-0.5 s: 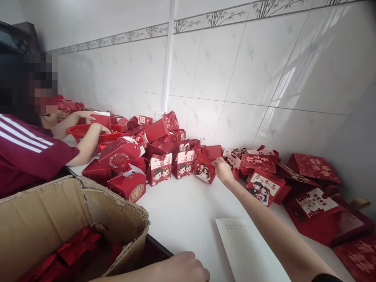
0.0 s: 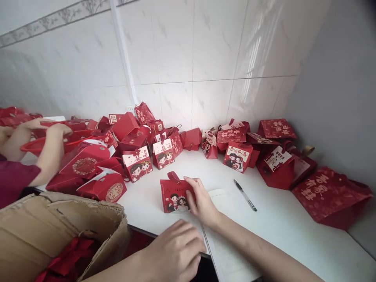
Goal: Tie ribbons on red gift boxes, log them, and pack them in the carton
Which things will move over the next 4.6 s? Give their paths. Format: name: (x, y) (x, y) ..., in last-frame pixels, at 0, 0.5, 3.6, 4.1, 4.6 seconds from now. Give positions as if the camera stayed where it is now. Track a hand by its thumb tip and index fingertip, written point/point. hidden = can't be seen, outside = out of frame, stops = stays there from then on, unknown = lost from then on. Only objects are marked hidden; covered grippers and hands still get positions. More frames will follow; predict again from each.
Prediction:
black and clear pen: (245, 195) (245, 195) hidden (244, 196) (225, 182)
left hand: (196, 251)/(203, 251) (174, 181)/(175, 178) unknown
right hand: (189, 191)/(182, 178) (190, 195)/(186, 179) (209, 176)/(206, 176) (243, 191)/(238, 181) (217, 182)/(222, 179)

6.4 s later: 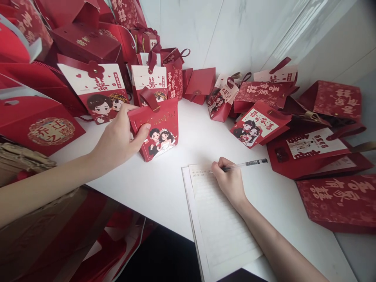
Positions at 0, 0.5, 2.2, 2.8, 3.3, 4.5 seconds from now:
red and white gift box with cartoon couple: (149, 85) (149, 85) (149, 85) (149, 85) (149, 85) outside
black and clear pen: (242, 165) (238, 164) hidden (252, 180) (264, 182) (270, 211)

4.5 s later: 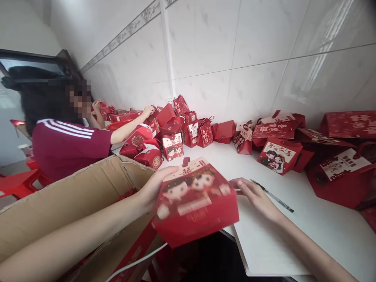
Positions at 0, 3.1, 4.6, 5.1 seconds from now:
red and white gift box with cartoon couple: (194, 201) (119, 198) hidden hidden
black and clear pen: (272, 196) hidden (258, 186) (281, 186)
left hand: (180, 167)/(187, 173) (100, 198)/(102, 200) unknown

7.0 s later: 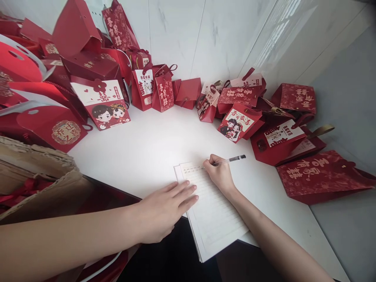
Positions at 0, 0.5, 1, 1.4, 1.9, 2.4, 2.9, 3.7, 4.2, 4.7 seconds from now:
red and white gift box with cartoon couple: (103, 103) (103, 103) (103, 103) (99, 108) (107, 132) (158, 193) (155, 171) (157, 175) stops
black and clear pen: (228, 161) (243, 162) (221, 163) stops
left hand: (173, 224)/(197, 199) (174, 229)/(196, 199) (156, 141)/(164, 135) (72, 90)/(62, 77) (75, 96)/(82, 89) (158, 148)/(157, 153) (151, 147)/(150, 110) (146, 156)/(164, 141) (147, 155)/(164, 139) (148, 155)/(164, 138)
right hand: (207, 162)/(214, 168) (227, 146)/(230, 149) (231, 150)/(227, 142) (226, 151)/(220, 151) (224, 152)/(217, 153) (135, 199)/(155, 150) (163, 154)/(164, 144) (163, 160)/(172, 141) (157, 156)/(162, 145) (162, 152)/(164, 147)

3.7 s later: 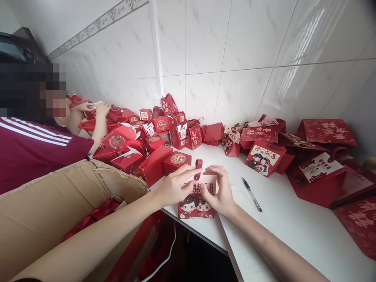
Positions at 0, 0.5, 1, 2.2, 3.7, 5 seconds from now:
red and white gift box with cartoon couple: (197, 198) (197, 200) (197, 200) (196, 200) (196, 200) (186, 181)
left hand: (191, 181)/(203, 171) (192, 180)/(203, 169) (193, 181)/(203, 169) (192, 179)/(202, 169) (192, 179)/(190, 172) (179, 163)/(179, 163)
right hand: (203, 184)/(208, 171) (198, 181)/(202, 173) (201, 179)/(203, 175) (201, 178)/(200, 178) (203, 176)/(209, 184) (223, 159)/(218, 153)

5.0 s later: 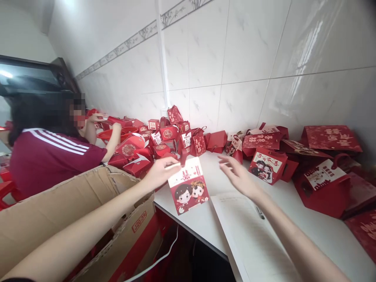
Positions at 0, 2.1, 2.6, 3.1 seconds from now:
red and white gift box with cartoon couple: (188, 186) hidden hidden (107, 194)
black and clear pen: (260, 212) (223, 202) (223, 203) hidden
right hand: (221, 165)/(217, 159) (221, 199)/(222, 197) (221, 198)/(222, 198) unknown

